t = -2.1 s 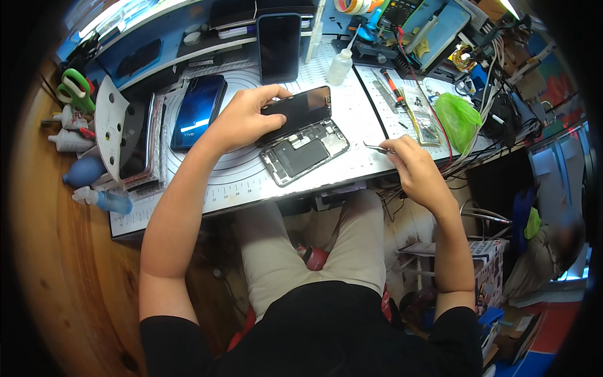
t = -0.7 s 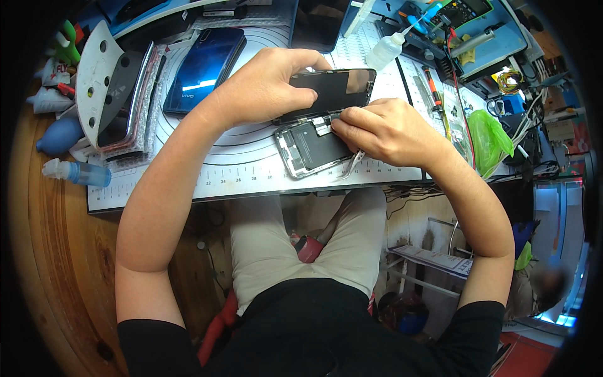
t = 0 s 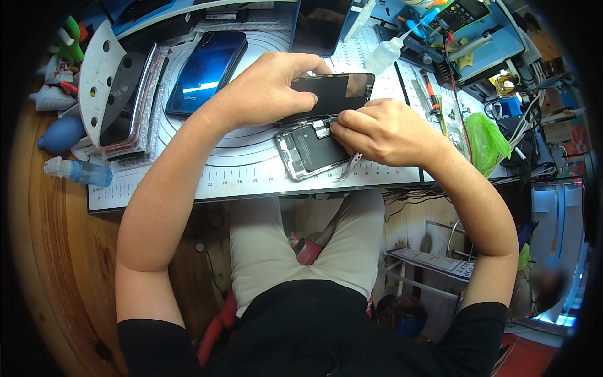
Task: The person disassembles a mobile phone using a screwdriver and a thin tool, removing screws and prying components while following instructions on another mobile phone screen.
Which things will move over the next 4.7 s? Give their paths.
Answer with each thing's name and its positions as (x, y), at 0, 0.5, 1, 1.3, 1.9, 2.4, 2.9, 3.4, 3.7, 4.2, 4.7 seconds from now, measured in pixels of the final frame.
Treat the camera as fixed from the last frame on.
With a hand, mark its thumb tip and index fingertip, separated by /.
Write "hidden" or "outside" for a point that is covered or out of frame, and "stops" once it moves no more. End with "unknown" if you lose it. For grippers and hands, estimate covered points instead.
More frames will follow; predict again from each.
curved metal tweezers: (353, 153) (354, 154) (423, 112) (418, 110) (399, 116) (381, 141) stops
right hand: (352, 144)/(347, 130) (356, 144)/(344, 126) (415, 107)/(417, 101) (409, 112)/(410, 105) (396, 125)/(395, 107) (392, 151)/(380, 133) (389, 151)/(379, 134) (389, 151)/(380, 135) (391, 149)/(381, 132) (389, 147)/(379, 132) (387, 149)/(375, 133)

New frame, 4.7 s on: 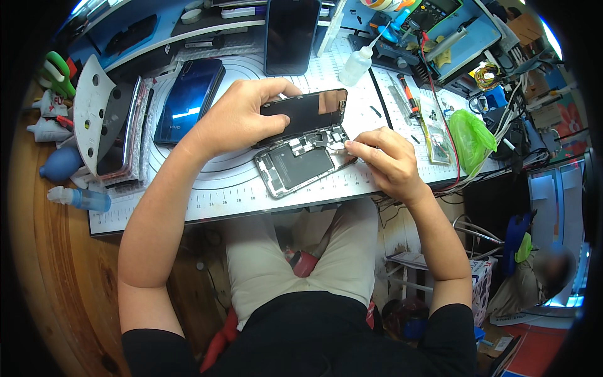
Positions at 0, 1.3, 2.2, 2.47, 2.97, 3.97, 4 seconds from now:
curved metal tweezers: (356, 150) (403, 135) (347, 156) (339, 156) (355, 148) (360, 150) (360, 150)
small dark metal cover plate: (327, 147) (387, 121) stops
right hand: (366, 159)/(350, 144) (398, 141)/(395, 141) (352, 130)/(339, 157) (343, 129)/(329, 157) (362, 113)/(351, 133) (370, 115)/(354, 139) (370, 115)/(354, 140)

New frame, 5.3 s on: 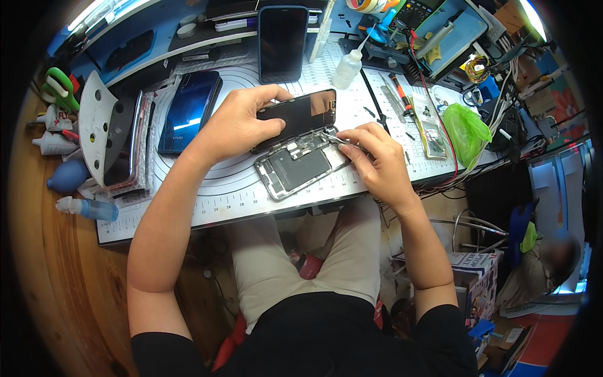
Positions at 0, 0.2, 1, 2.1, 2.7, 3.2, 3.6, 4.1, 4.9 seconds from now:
black phone display panel: (295, 118) (295, 117) (294, 118) (295, 118) (291, 113) (281, 95) (235, 94) (233, 215) (286, 210)
opened phone body: (302, 164) (302, 164) (302, 164) (302, 164) (302, 164) (302, 164) (302, 161) (288, 144) (280, 112)
curved metal tweezers: (349, 144) (347, 144) (346, 148) (338, 158) (398, 147) (416, 146) (420, 155) stops
left hand: (279, 125)/(288, 108) (278, 126)/(288, 108) (279, 126)/(289, 108) (277, 124)/(290, 105) (277, 120)/(284, 100) (267, 101)/(272, 83) (218, 114)/(221, 85) (233, 245)/(216, 203) (244, 237)/(268, 186)
right hand: (347, 148)/(343, 136) (346, 148)/(342, 138) (344, 149)/(340, 140) (333, 157)/(334, 146) (392, 146)/(398, 139) (411, 142)/(415, 140) (336, 177)/(333, 148) (306, 163)/(292, 126) (333, 153)/(329, 125)

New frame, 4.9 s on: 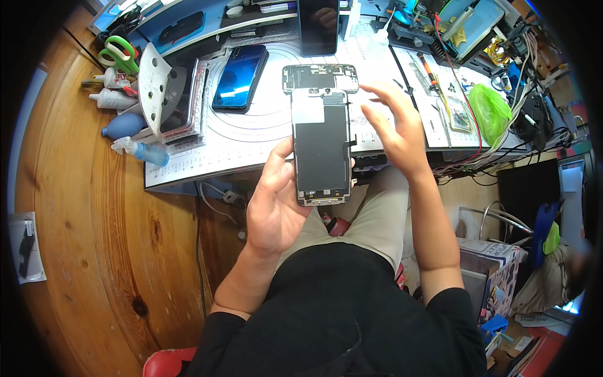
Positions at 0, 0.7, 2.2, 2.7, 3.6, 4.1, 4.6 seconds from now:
black phone display panel: (321, 147) (373, 172) hidden (381, 175) (383, 177) stops
left hand: (285, 162)/(308, 130) (344, 210)/(350, 146) unknown
right hand: (364, 111)/(361, 89) (380, 233)/(399, 187) unknown

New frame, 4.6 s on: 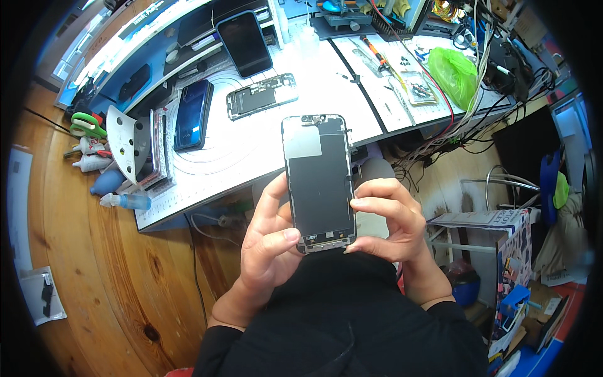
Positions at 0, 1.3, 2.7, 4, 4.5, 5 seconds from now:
black phone display panel: (318, 184) (291, 145) (285, 138) stops
orange and black screwdriver: (376, 54) (376, 54) (353, 88) (348, 95) (331, 93) (392, 58)
left hand: (291, 234)/(297, 167) (272, 143)/(284, 129) (269, 73)/(276, 61) (308, 114)/(305, 110) (304, 103)/(307, 103) (303, 94)/(297, 69)
right hand: (346, 247)/(354, 202) (388, 128)/(393, 115) (347, 89)/(371, 59) (324, 100)/(325, 86) (326, 95)/(328, 85) (384, 61)/(388, 60)

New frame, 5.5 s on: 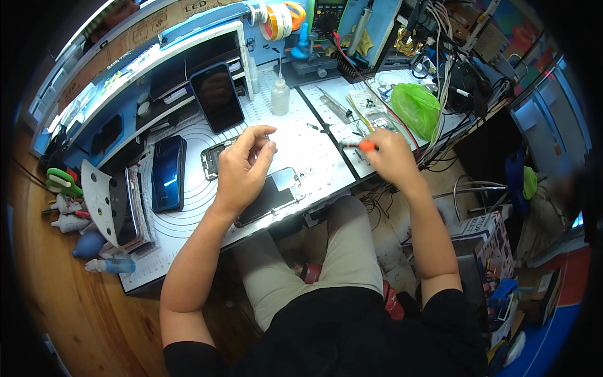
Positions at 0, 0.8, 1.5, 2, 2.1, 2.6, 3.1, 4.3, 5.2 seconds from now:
orange and black screwdriver: (366, 145) (294, 187) (345, 153) (340, 149) (337, 148) (337, 150) (338, 150) (338, 144) (335, 142)
left hand: (270, 146)/(272, 133) (280, 150)/(290, 147) (304, 179)/(306, 174) (302, 176)/(304, 174) (301, 174)/(302, 169) (209, 106)/(192, 104) (218, 106)/(204, 102) (207, 103)/(204, 99) (225, 106)/(213, 100)
right hand: (365, 147)/(363, 142) (291, 167)/(291, 153) (342, 143)/(309, 150) (334, 139)/(299, 142) (325, 139)/(300, 135) (313, 154)/(356, 109) (317, 153)/(354, 112) (318, 149)/(361, 109) (317, 149)/(359, 108)

